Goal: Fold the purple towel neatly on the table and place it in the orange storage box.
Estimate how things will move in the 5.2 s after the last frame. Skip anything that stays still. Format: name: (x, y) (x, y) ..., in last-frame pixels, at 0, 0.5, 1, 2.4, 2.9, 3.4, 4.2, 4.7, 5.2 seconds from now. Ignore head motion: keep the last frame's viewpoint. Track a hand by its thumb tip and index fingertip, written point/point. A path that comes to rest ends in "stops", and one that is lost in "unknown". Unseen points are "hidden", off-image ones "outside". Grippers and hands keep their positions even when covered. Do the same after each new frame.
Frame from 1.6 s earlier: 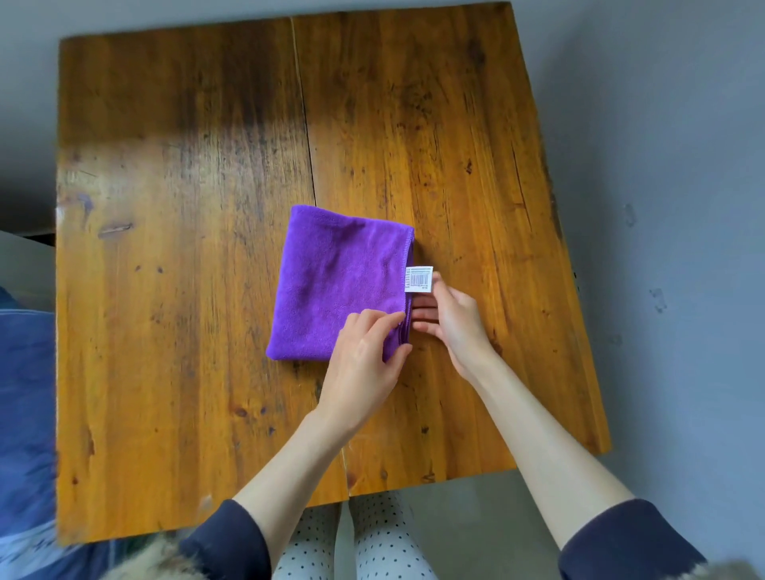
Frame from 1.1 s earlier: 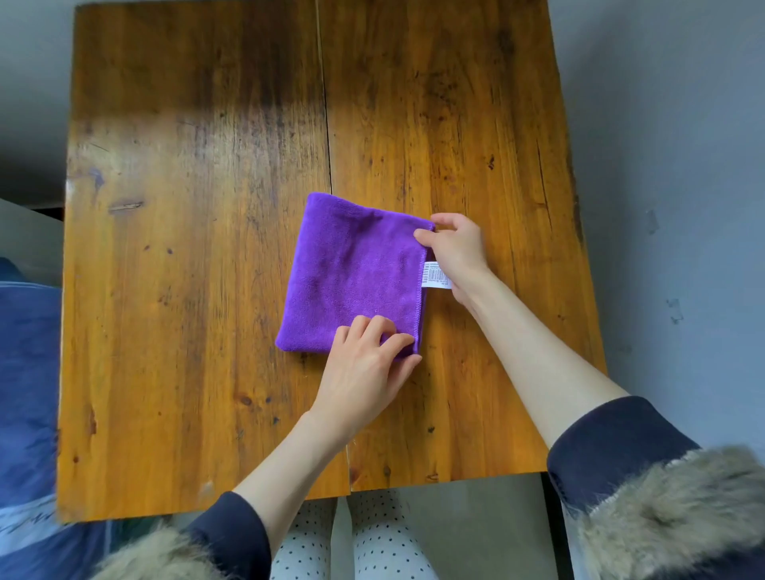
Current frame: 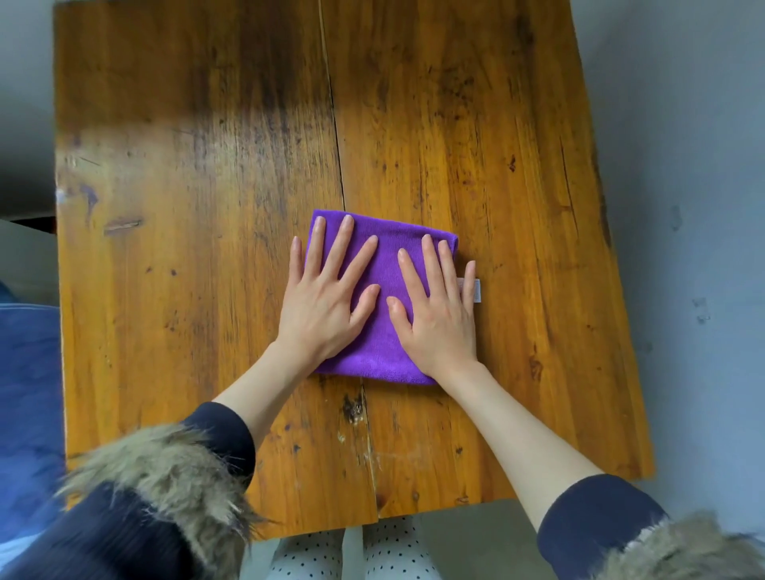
purple towel: (382, 299) (375, 299) (375, 305) outside outside outside outside outside outside
left hand: (373, 286)/(368, 238) (295, 286)/(287, 258) (324, 307)/(314, 275) outside outside outside outside outside outside
right hand: (394, 294)/(404, 250) (452, 316)/(459, 313) (429, 299)/(432, 300) outside outside outside outside outside outside

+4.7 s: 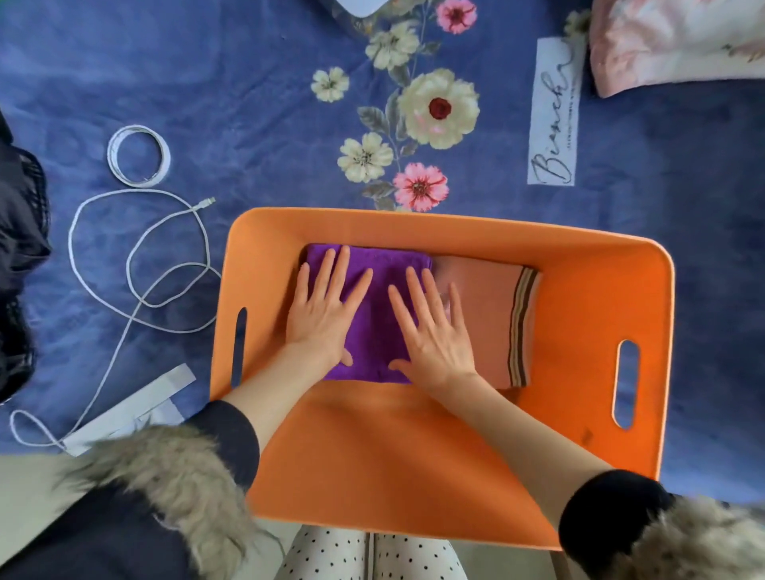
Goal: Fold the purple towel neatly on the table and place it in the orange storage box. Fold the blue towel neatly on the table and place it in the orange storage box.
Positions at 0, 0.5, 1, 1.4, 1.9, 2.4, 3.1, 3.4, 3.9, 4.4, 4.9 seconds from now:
purple towel: (371, 315) (365, 312) (380, 338) stops
left hand: (353, 356)/(365, 261) (352, 354)/(363, 261) (407, 360)/(399, 282) (654, 500)/(705, 372) outside unknown
right hand: (391, 362)/(393, 281) (386, 350)/(397, 265) (496, 372)/(539, 284) outside unknown

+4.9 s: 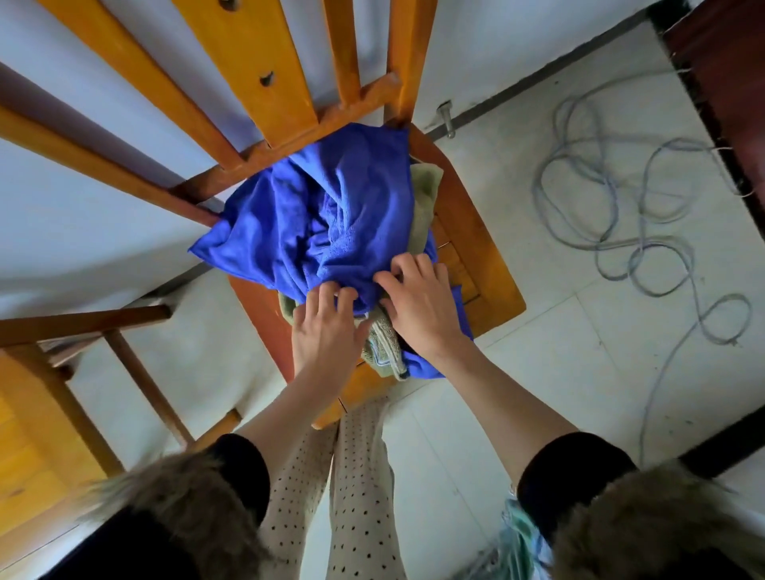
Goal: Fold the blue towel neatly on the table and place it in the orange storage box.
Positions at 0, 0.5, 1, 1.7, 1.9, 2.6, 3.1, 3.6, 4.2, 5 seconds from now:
blue towel: (325, 221) (309, 204) (116, 29) hidden hidden hidden hidden hidden hidden outside
left hand: (366, 324)/(344, 303) (334, 253)/(343, 259) unknown
right hand: (390, 302)/(386, 286) (390, 244)/(391, 243) unknown

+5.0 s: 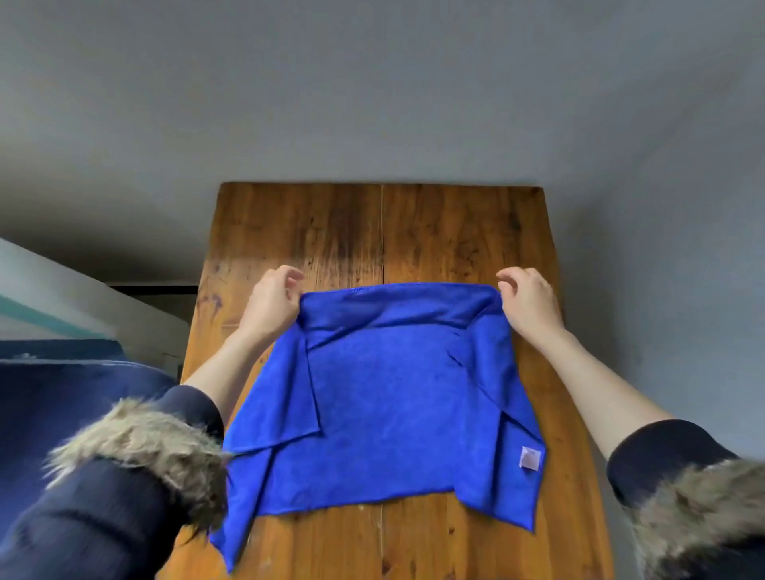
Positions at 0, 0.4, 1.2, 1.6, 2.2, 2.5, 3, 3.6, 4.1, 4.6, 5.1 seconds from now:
blue towel: (388, 401) (374, 393) (331, 391) (338, 387) (345, 385) (345, 385) (345, 385) (343, 378) (380, 370) (396, 367) (410, 366)
left hand: (290, 289)/(301, 283) (294, 425)/(291, 397) (178, 320)/(188, 318) (223, 355)/(215, 325) (245, 383)/(242, 349) (238, 372)/(238, 341) (273, 367)/(274, 335) (430, 388)/(433, 354) (488, 379)/(489, 344) (516, 389)/(515, 349) (533, 435)/(527, 389)
right hand: (507, 282)/(499, 276) (385, 364)/(386, 337) (332, 405)/(345, 363) (318, 403)/(335, 360) (281, 343)/(294, 307) (282, 335)/(295, 300) (362, 372)/(375, 341) (486, 389)/(496, 370) (571, 323)/(579, 344) (561, 402)/(576, 397) (577, 409)/(588, 424)

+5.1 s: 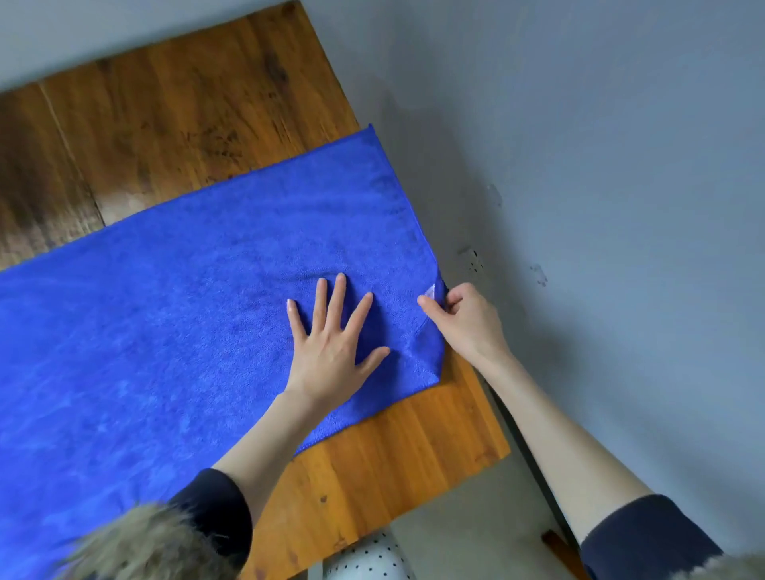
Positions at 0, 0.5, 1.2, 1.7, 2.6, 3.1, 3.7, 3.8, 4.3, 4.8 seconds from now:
blue towel: (191, 341) (188, 351) (173, 362) (113, 393) outside outside (76, 414) (113, 412) (223, 433) (231, 434)
left hand: (384, 349)/(365, 296) (422, 338)/(412, 333) (351, 355)/(353, 362) (295, 367)/(295, 380) outside outside outside outside (77, 372)/(45, 327) (50, 348)/(63, 354)
right hand: (425, 295)/(445, 306) (436, 308)/(442, 310) (382, 149)/(393, 161) (313, 159)/(319, 167) outside outside (115, 371)/(119, 304) (159, 370)/(169, 302) (289, 410)/(322, 384) (309, 264)/(329, 248)

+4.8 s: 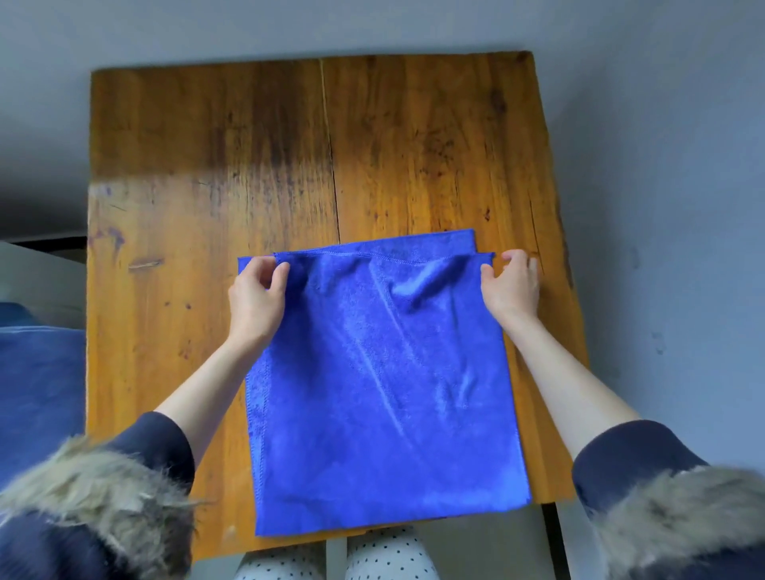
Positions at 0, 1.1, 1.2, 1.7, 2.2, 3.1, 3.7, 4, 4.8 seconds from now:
blue towel: (382, 383) (377, 381) (378, 382) (375, 378) (376, 382) outside outside outside outside
left hand: (281, 263)/(284, 270) (231, 275)/(239, 275) (231, 273)/(235, 273) (256, 265)/(246, 267) (243, 269)/(233, 272) outside unknown
right hand: (488, 263)/(503, 256) (468, 226)/(474, 230) (462, 227)/(467, 231) (441, 241)/(448, 240) (469, 230)/(471, 233) unknown

